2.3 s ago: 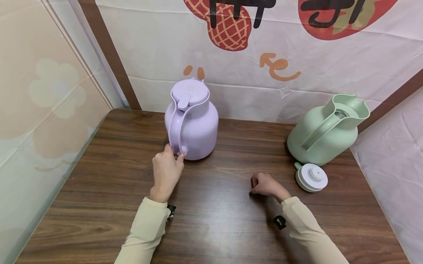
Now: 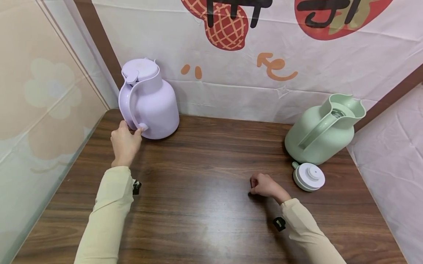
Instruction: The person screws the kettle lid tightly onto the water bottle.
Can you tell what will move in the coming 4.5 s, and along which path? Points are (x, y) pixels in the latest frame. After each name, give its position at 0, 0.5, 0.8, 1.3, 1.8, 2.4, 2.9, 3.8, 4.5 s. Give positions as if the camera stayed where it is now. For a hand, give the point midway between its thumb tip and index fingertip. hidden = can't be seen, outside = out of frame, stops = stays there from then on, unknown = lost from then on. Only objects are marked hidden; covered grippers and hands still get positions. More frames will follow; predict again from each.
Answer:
left hand: (128, 128) (135, 138) (150, 148) (171, 173) (183, 192) (183, 196) stops
right hand: (244, 190) (244, 189) (244, 190) (248, 189) (265, 177) (289, 162) (293, 148) (294, 143) (298, 143)

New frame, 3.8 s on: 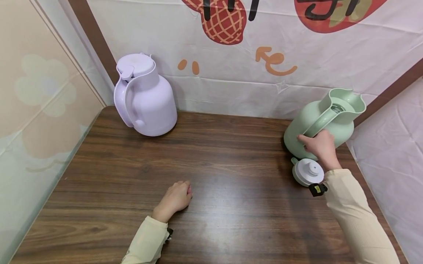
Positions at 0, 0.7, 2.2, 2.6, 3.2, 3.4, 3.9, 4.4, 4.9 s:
green thermos jug: (322, 127) (319, 125) (285, 120) (275, 119) (263, 120) (258, 120) (248, 119) (241, 119) (237, 119)
right hand: (293, 139) (297, 139) (272, 138) (263, 138) (251, 141) (246, 141) (236, 141) (228, 144) (224, 146)

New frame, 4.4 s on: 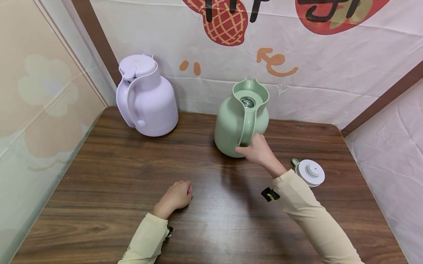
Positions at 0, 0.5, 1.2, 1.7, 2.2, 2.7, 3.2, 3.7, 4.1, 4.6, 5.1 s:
left hand: (182, 193) (182, 193) (182, 192) (191, 185) (213, 164) (224, 154) (225, 150) stops
right hand: (229, 144) (225, 147) (224, 146) (223, 146) (232, 156) (246, 161) (260, 161) (277, 158) (288, 159) (294, 165) (295, 167)

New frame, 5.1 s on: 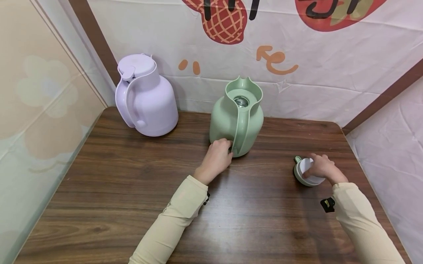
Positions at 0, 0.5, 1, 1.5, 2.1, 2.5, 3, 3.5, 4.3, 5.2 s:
green and white lid: (309, 172) (308, 172) (306, 173) (304, 169) (306, 160) (307, 152) (303, 140) (298, 125) (289, 99) (271, 76)
right hand: (296, 166) (296, 166) (294, 165) (292, 163) (295, 154) (298, 147) (295, 136) (293, 120) (286, 93) (268, 73)

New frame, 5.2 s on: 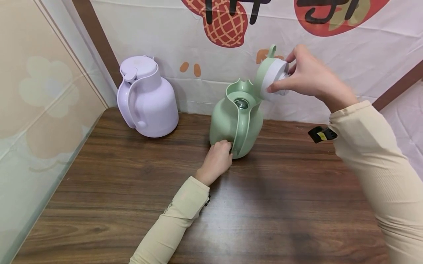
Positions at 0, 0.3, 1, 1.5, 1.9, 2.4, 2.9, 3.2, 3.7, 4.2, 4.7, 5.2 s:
green and white lid: (272, 78) (261, 76) (251, 82) (248, 87) (246, 88) (246, 88) stops
right hand: (268, 76) (259, 77) (249, 82) (245, 88) (244, 90) (243, 91) (244, 92) (244, 93) (248, 86) (248, 74) (250, 74) (254, 79)

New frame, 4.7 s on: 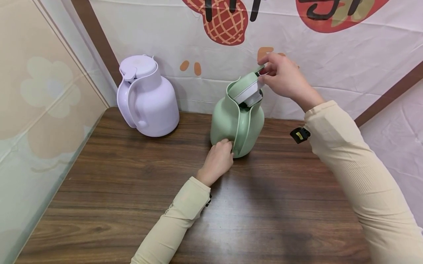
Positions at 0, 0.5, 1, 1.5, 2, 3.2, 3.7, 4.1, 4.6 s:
right hand: (250, 72) (254, 77) (255, 84) (257, 87) (256, 88) (255, 89) (256, 91) (255, 95) (255, 98)

